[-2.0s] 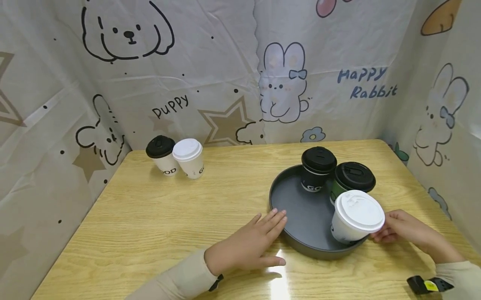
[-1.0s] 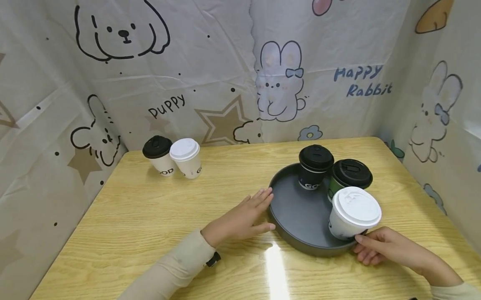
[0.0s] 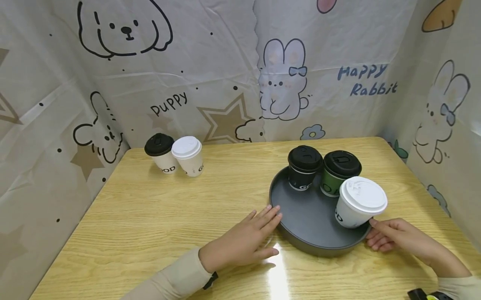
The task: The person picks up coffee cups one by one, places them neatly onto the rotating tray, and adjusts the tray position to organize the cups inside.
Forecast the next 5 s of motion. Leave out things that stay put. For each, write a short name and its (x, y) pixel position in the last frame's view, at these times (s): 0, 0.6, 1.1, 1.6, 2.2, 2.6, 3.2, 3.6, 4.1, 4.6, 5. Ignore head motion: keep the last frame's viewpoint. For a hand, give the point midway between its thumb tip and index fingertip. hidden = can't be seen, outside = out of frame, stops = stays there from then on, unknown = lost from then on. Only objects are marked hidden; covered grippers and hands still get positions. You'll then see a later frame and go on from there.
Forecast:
white cup with white lid: (189, 156) (189, 156) (189, 156) (189, 156) (189, 156) (192, 158) (212, 159) (231, 163) (260, 175) (291, 188) (314, 207)
right hand: (359, 229) (354, 237) stops

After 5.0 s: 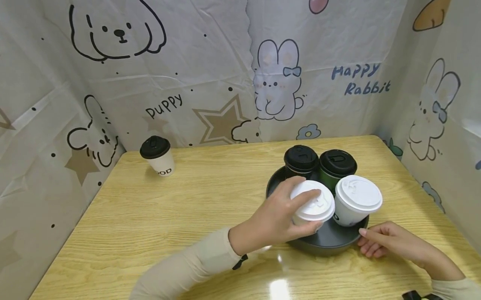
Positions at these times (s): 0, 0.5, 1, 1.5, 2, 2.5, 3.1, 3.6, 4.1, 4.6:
white cup with white lid: (310, 207) (319, 217) (325, 218) (325, 218) (323, 218) (323, 218) (332, 218) (345, 213) stops
black cup with black lid: (300, 167) (300, 167) (300, 167) (300, 167) (300, 167) (300, 167) (292, 170) (284, 178) stops
green cup with black lid: (334, 172) (334, 172) (334, 172) (334, 172) (334, 172) (334, 172) (326, 169) (312, 166) stops
white cup with white lid: (356, 201) (356, 201) (356, 201) (356, 201) (356, 201) (356, 201) (355, 191) (346, 179) stops
left hand: (311, 207) (320, 217) (325, 218) (326, 218) (294, 197) unknown
right hand: (351, 236) (351, 236) (350, 236) (350, 236) (345, 243) (339, 246) (349, 237) (357, 222) (358, 224) (345, 243)

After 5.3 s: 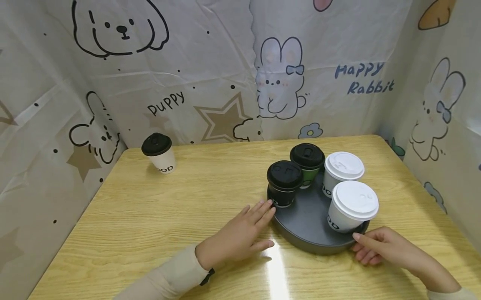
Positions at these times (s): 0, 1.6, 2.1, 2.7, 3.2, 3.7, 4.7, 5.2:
white cup with black lid: (159, 153) (159, 153) (161, 154) (161, 153) (164, 154) (184, 162) (264, 203) (310, 210)
left hand: (268, 222) (162, 138) (156, 141) (155, 142) (160, 145) (180, 153) (261, 195) (304, 203)

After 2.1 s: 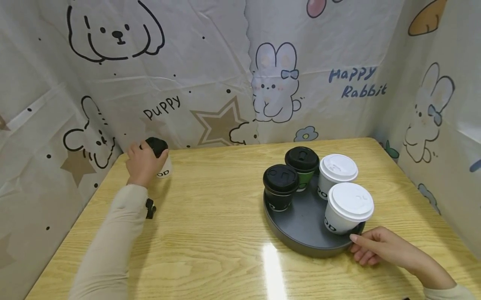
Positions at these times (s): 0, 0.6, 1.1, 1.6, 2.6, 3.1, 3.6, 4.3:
white cup with black lid: (157, 157) (157, 157) (160, 158) (180, 166) (260, 206) (306, 213) (311, 213) (310, 215)
left hand: (152, 145) (151, 146) (156, 149) (176, 156) (257, 198) (300, 205) (305, 207) (305, 208)

